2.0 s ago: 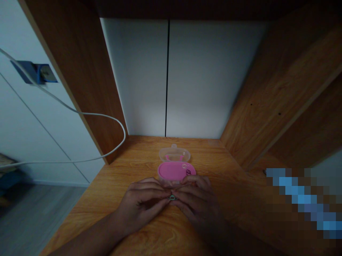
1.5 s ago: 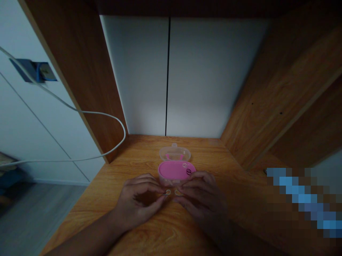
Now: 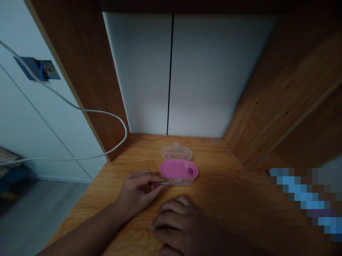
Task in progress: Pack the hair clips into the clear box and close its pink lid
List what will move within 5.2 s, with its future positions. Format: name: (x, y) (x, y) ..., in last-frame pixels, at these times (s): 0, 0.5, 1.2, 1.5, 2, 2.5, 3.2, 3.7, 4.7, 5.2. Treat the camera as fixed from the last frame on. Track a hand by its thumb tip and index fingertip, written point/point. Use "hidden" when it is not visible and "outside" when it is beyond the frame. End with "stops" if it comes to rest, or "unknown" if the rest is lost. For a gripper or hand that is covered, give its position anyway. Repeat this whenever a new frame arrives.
clear oval box with pink insert and handle: (179, 170) (179, 170) (179, 170) (179, 170) (179, 170) (179, 170) (179, 170) (179, 170) (169, 178) (178, 170)
small pale blue hair clip: (165, 183) (167, 186) (170, 192) (170, 193) (171, 195) (171, 198) (165, 184) (161, 176) (171, 162) (171, 162)
small pale blue hair clip: (163, 203) (173, 196) (172, 193) (171, 195) (172, 196) (172, 199) hidden hidden hidden hidden
left hand: (163, 186)/(165, 184) (167, 192)/(170, 186) (170, 197)/(175, 195) (170, 198)/(174, 195) (168, 197)/(173, 196) (168, 200)/(170, 200) (170, 201)/(175, 198) (160, 179)/(162, 179) (154, 168)/(157, 169) (142, 182)/(145, 174)
right hand: (158, 249)/(152, 235) (175, 199)/(172, 196) (175, 195)/(171, 192) (174, 196)/(169, 196) (175, 196)/(172, 198) (176, 201)/(173, 201) (179, 198)/(178, 198) (181, 180)/(188, 163) (177, 189)/(181, 166) (186, 181)/(191, 160)

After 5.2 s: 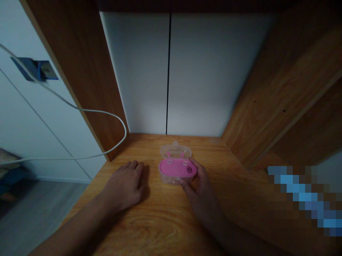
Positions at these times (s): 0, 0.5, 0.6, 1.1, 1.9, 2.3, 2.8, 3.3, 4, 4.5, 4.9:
small pale pink hair clip: hidden hidden hidden hidden hidden hidden hidden (168, 191) (172, 194) (174, 194) (176, 193)
left hand: (142, 181)/(144, 173) (143, 178)/(144, 179) (139, 180)/(144, 174) (133, 181)/(137, 178) (144, 182)/(145, 188) (149, 183)/(152, 187) (149, 181)/(151, 185) (172, 187)/(163, 188) (171, 192)/(168, 191) (172, 193)/(169, 192) (173, 195)/(170, 192)
right hand: (185, 180)/(190, 159) (187, 181)/(192, 159) (188, 180)/(193, 159) (189, 181)/(193, 161) (188, 180)/(191, 162) (189, 181)/(191, 163) (189, 181)/(192, 163) (175, 200)/(175, 188) (175, 194)/(170, 191) (174, 195)/(171, 192) (174, 194)/(173, 190)

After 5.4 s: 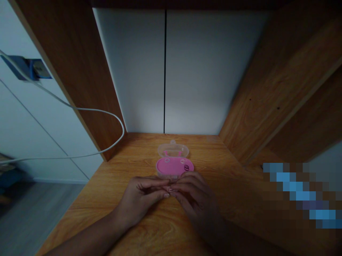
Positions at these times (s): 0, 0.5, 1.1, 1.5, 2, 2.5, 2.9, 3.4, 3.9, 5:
small pale pink hair clip: (169, 189) (169, 189) (173, 195) (170, 194) (167, 193) (167, 187) (168, 188) (166, 186) (163, 188) (169, 186)
left hand: (170, 194)/(172, 184) (169, 194)/(176, 187) (171, 199)/(172, 201) (170, 196)/(173, 195) (170, 195)/(173, 187) (167, 191)/(170, 185) (167, 192)/(171, 186) (167, 191)/(170, 184) (166, 193)/(159, 191) (171, 190)/(177, 189)
right hand: (172, 192)/(170, 190) (174, 192)/(170, 190) (183, 191)/(174, 190) (179, 189)/(171, 184) (177, 189)/(170, 185) (176, 190)/(170, 188) (175, 190)/(169, 187) (174, 189)/(171, 186) (177, 188)/(183, 190) (175, 187)/(170, 185)

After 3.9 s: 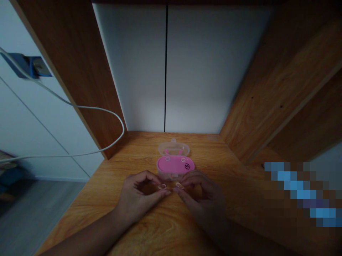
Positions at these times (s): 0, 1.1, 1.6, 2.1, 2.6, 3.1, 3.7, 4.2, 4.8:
clear oval box with pink insert and handle: (175, 165) (175, 165) (175, 165) (175, 165) (175, 165) (175, 165) (177, 179) (178, 181) (172, 171)
small pale pink hair clip: (164, 186) (170, 185) (170, 185) (172, 187) (174, 188) (182, 169) (178, 173) (178, 175) (172, 165)
left hand: (167, 191)/(160, 189) (172, 188)/(178, 187) (172, 189)/(174, 192) (171, 186)/(175, 195) (167, 183)/(173, 200) (165, 181)/(154, 153) (170, 195)/(162, 159) (171, 196)/(164, 161) (162, 182)/(150, 148)
right hand: (178, 186)/(184, 188) (176, 186)/(171, 183) (176, 188)/(171, 185) (173, 193)/(168, 182) (176, 188)/(172, 185) (183, 171)/(183, 169) (181, 176)/(180, 172) (180, 176)/(180, 170) (172, 185)/(197, 149)

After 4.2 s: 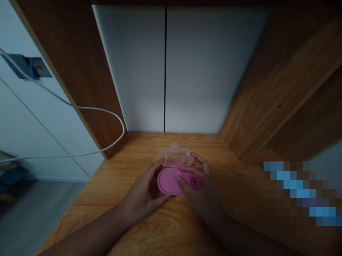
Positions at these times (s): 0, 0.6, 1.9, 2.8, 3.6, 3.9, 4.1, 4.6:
clear oval box with pink insert and handle: (177, 181) (171, 171) (165, 176) (166, 177) (166, 176) (166, 174) (167, 170) (204, 150)
small pale pink hair clip: (178, 174) (171, 165) hidden hidden hidden hidden hidden hidden
left hand: (170, 196)/(164, 161) (162, 181)/(149, 148) (169, 191)/(160, 164) (170, 189)/(164, 165) (168, 187)/(164, 164) (169, 187)/(160, 158) (169, 185)/(157, 153) (156, 171)/(154, 175)
right hand: (180, 175)/(179, 170) (172, 184)/(196, 149) (172, 187)/(167, 172) (175, 187)/(167, 171) (175, 186)/(169, 167) (177, 186)/(172, 164) (177, 181)/(173, 161) (203, 156)/(207, 146)

